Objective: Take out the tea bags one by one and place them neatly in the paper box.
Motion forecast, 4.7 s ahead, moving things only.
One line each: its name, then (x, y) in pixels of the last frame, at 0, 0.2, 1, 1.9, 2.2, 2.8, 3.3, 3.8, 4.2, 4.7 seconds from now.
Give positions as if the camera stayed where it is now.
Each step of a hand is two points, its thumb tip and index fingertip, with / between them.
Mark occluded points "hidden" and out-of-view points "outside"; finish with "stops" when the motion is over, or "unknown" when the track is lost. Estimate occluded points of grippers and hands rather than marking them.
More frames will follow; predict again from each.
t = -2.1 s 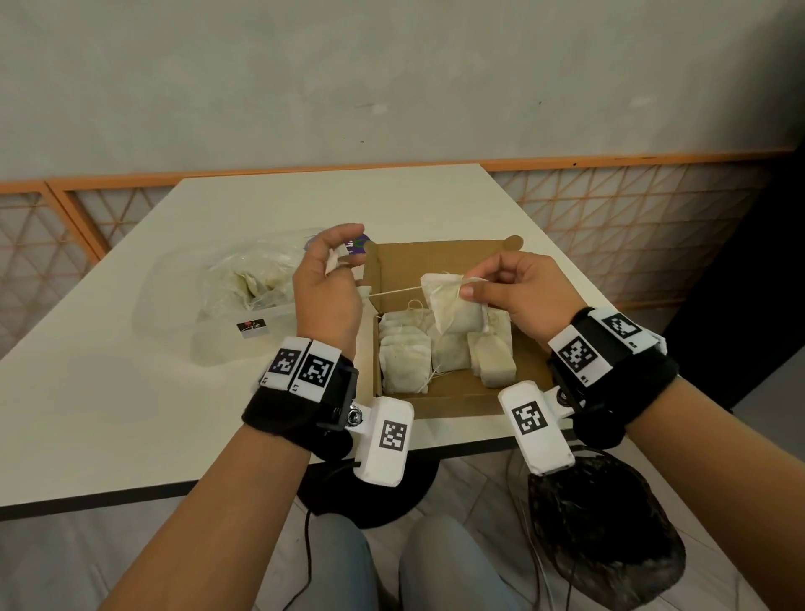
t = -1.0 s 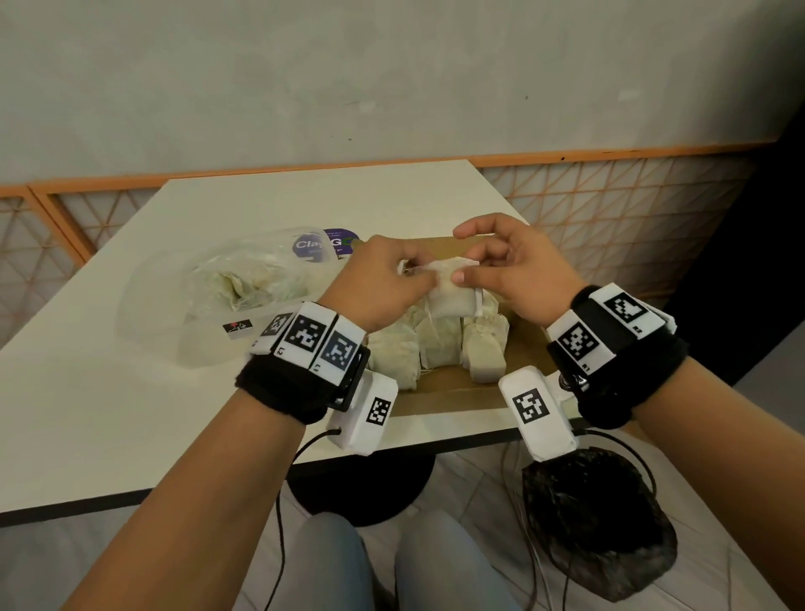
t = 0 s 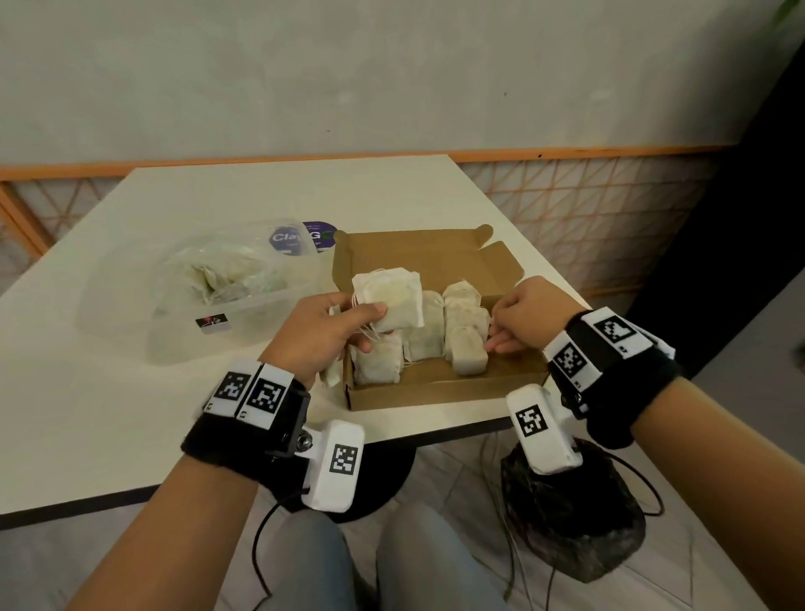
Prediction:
stack of square tea bags: (389, 299) (385, 300) (386, 302) (389, 300) (401, 315) (390, 357) (385, 356) (393, 278) (388, 365) (378, 365)
left hand: (381, 305)/(380, 315) (378, 305)/(376, 314) (379, 306)/(378, 315) (380, 303)/(382, 308) (376, 298)/(383, 311) (343, 298)/(356, 308) (305, 235)/(311, 235) (370, 278)/(405, 347) (349, 212)/(398, 279) (351, 325)/(348, 317)
right hand: (496, 320)/(487, 328) (489, 316)/(477, 314) (458, 336)/(475, 344) (437, 298)/(437, 290) (396, 304)/(401, 299) (383, 353)/(386, 342) (377, 347)/(371, 327) (393, 272)/(400, 273) (390, 355)/(400, 354) (364, 350)/(372, 338)

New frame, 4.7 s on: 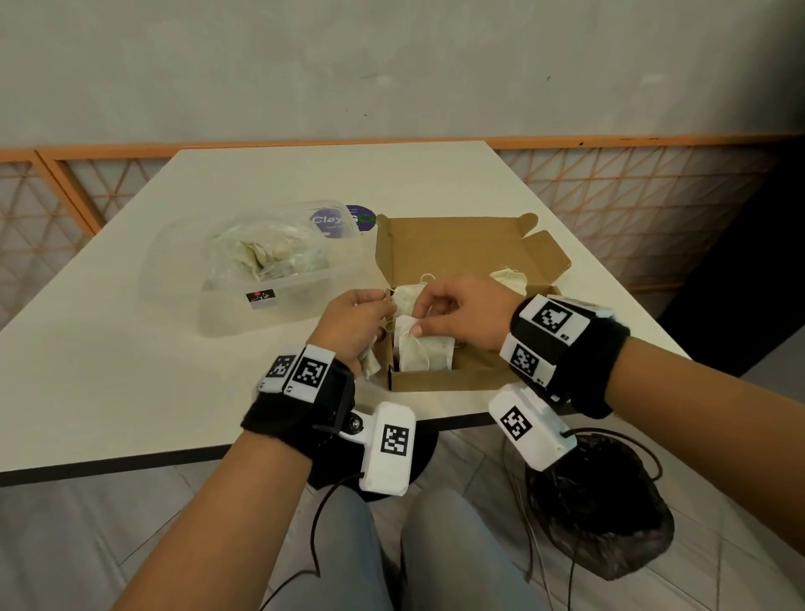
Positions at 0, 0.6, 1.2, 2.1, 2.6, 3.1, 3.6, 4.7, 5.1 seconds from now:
stack of square tea bags: (424, 345) (435, 345) (437, 350) (457, 333) stops
narrow white tea bag: hidden hidden hidden (467, 303) (485, 279) (465, 298) (451, 312) (530, 327) (524, 327)
square white tea bag: hidden hidden hidden (422, 315) (416, 331) (405, 310) hidden hidden (483, 337)
left hand: (393, 306)/(390, 298) (405, 281)/(407, 274) (420, 325)/(418, 323) (418, 255)/(442, 250) (456, 255)/(455, 269) (403, 250)/(425, 243) (425, 209)/(439, 201) (514, 358)/(479, 347) (482, 327)/(479, 329)
right hand: (407, 331)/(413, 320) (457, 331)/(453, 321) (440, 341)/(449, 348) (474, 294)/(466, 278) (490, 252)/(478, 246) (461, 294)/(458, 290) (447, 294)/(448, 287) (511, 306)/(509, 300) (520, 307)/(517, 302)

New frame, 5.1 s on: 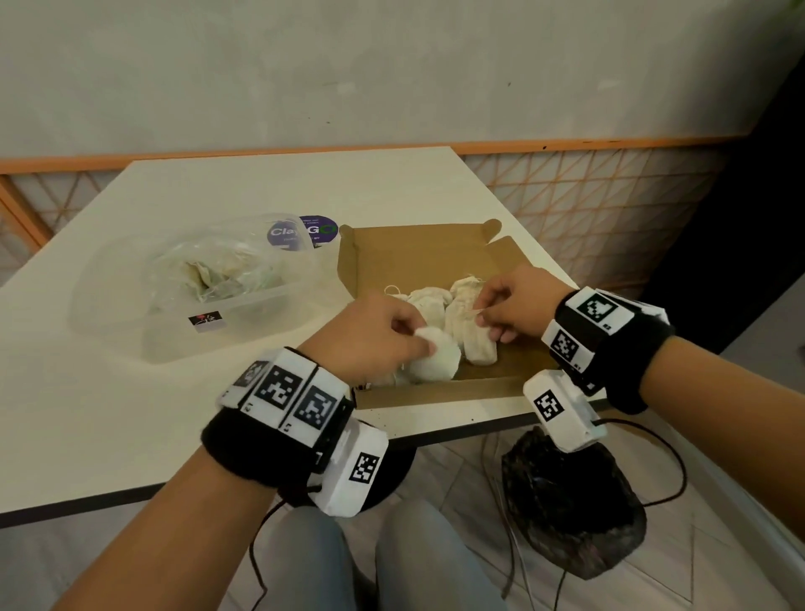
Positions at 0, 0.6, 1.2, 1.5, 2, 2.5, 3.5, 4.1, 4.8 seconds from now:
square white tea bag: (435, 354) (439, 327) (395, 367) (390, 362) stops
left hand: (435, 342)/(433, 345) (433, 311)/(427, 318) (365, 341)/(379, 339) (361, 357)/(365, 343) (360, 359)/(366, 338) (350, 307)/(356, 299) (291, 279)/(279, 267) (158, 244)/(136, 254) (185, 253)/(213, 265)
right hand: (479, 318)/(476, 312) (430, 311)/(431, 304) (393, 361)/(393, 355) (390, 351)/(392, 345) (390, 366)/(391, 360) (490, 258)/(489, 245) (476, 314)/(473, 304) (189, 275)/(212, 265) (222, 255)/(228, 261)

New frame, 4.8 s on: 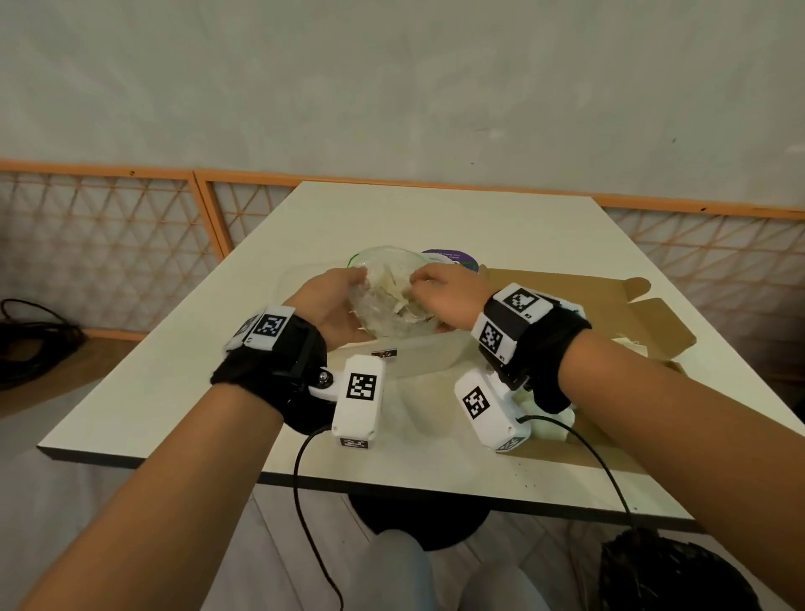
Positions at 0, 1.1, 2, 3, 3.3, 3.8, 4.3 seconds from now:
clear plastic bag of tea bags: (391, 295) (398, 292) (390, 294) (387, 292) (397, 293) (414, 295) (432, 297)
tangled bunch of tea bags: (392, 290) (421, 292) (421, 276) (416, 243) (396, 231) (394, 286) (379, 288)
left hand: (369, 275)/(384, 287) (404, 303)/(400, 287) (372, 269)/(382, 281) (357, 268)/(319, 244) (368, 197)/(399, 233) (401, 255)/(410, 263) (385, 285)/(384, 280)
right hand: (406, 283)/(403, 287) (430, 287)/(410, 275) (426, 281)/(418, 261) (409, 235)/(413, 241) (383, 217)/(387, 222) (386, 280)/(382, 227) (412, 289)/(408, 285)

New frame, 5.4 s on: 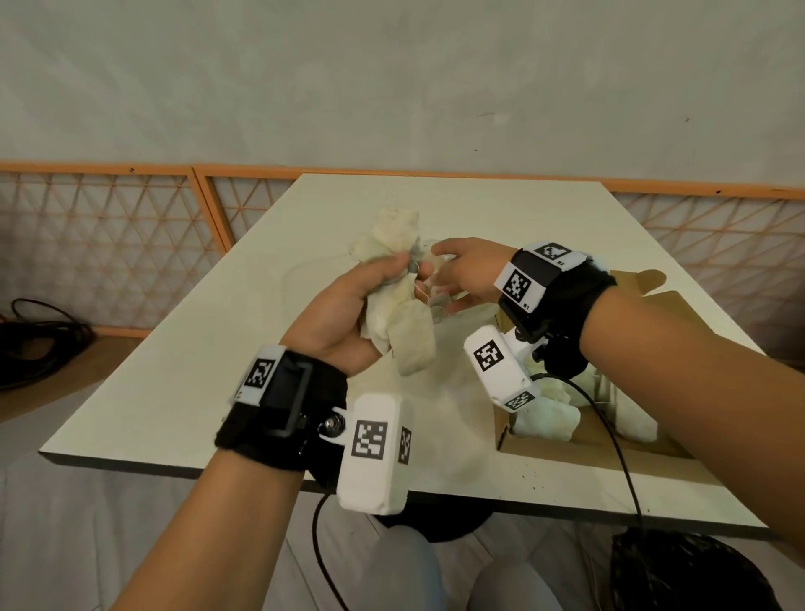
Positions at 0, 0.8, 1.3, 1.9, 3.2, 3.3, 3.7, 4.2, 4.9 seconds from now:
tangled bunch of tea bags: (396, 296) (548, 342) (590, 367) (602, 381) (604, 386) (601, 392) (580, 378) (567, 373) (596, 380)
small stack of narrow tea bags: hidden (639, 382) (685, 380) (705, 340) (683, 327) (692, 321) (686, 336) (692, 382) (672, 349)
left hand: (408, 259)/(420, 261) (558, 308)/(563, 305) (599, 343)/(618, 329) (621, 335)/(642, 350) (648, 361)/(654, 358) (643, 372)/(644, 369) (615, 343)/(612, 348) (580, 333)/(584, 345) (627, 346)/(638, 362)
right hand: (433, 283)/(422, 260) (616, 382)/(610, 362) (668, 368)/(681, 360) (677, 325)/(702, 311) (672, 308)/(671, 313) (680, 303)/(683, 304) (676, 320)/(677, 297) (683, 358)/(669, 351) (661, 324)/(664, 315)

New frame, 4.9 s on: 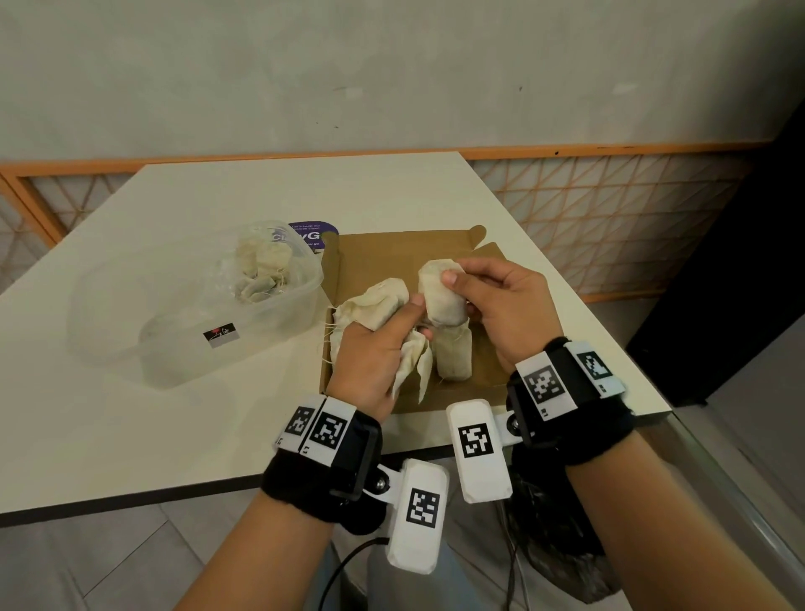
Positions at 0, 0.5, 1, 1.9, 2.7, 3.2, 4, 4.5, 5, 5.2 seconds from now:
tangled bunch of tea bags: (396, 333) (400, 331) (386, 336) (390, 338) (400, 347) (402, 353) (411, 360) (406, 352) stops
small stack of narrow tea bags: (441, 292) (432, 293) (457, 349) (460, 367) (460, 367) (460, 367) (460, 367) hidden hidden hidden
narrow white tea bag: hidden hidden hidden hidden (444, 307) (460, 281) (456, 293) (461, 366) stops
left hand: (421, 296)/(426, 309) (433, 307)/(438, 292) (386, 283)/(411, 290) (396, 289)/(412, 299) (406, 297)/(401, 304) (415, 293)/(415, 299) (431, 301)/(429, 301) (404, 287)/(406, 299) stops
right hand: (446, 271)/(447, 263) (439, 282)/(440, 272) (461, 349)/(458, 338) (450, 315)/(459, 309) (438, 296)/(439, 294) (453, 273)/(458, 270) (465, 278)/(461, 271) (460, 358)/(450, 346) (454, 380)/(465, 371) (445, 371)/(446, 351)

